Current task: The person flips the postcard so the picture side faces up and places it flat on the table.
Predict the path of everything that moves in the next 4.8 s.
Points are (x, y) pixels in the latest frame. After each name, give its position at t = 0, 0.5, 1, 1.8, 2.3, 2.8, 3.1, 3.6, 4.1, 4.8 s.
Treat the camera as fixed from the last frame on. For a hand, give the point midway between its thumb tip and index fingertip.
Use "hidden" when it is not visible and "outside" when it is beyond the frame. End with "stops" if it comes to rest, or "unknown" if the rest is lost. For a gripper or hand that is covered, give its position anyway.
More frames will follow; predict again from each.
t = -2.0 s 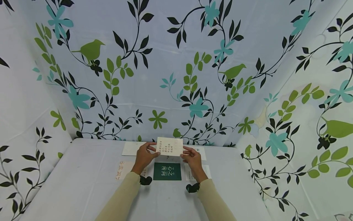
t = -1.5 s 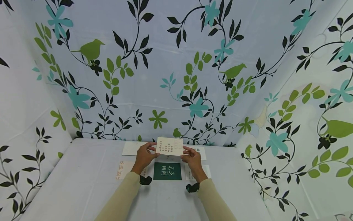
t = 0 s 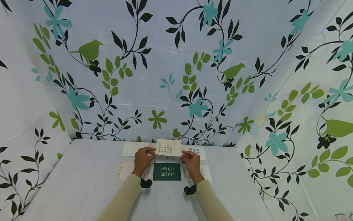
left hand: (153, 152) (153, 153) (152, 155) (152, 156) (152, 156) (150, 156) (150, 156) (149, 156) (147, 155) (142, 154)
right hand: (178, 154) (178, 155) (177, 156) (176, 157) (176, 158) (175, 158) (175, 158) (175, 158) (172, 157) (166, 156)

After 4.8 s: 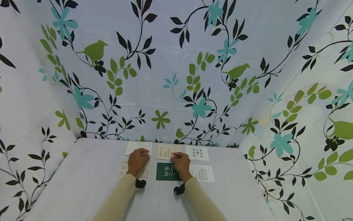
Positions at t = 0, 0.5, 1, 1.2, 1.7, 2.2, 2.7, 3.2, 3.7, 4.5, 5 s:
left hand: (146, 154) (142, 153) (137, 153) (135, 153) (130, 151) (126, 150) stops
right hand: (169, 156) (165, 156) (162, 156) (160, 156) (156, 156) (154, 154) (151, 152) (150, 151) stops

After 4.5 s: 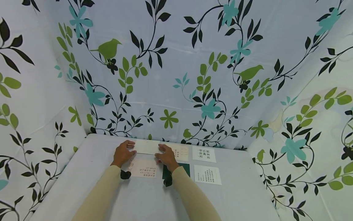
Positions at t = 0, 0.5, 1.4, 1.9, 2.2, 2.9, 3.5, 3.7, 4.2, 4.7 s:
right hand: (154, 149) (156, 149) (158, 149) (160, 148) (161, 147) (161, 148) stops

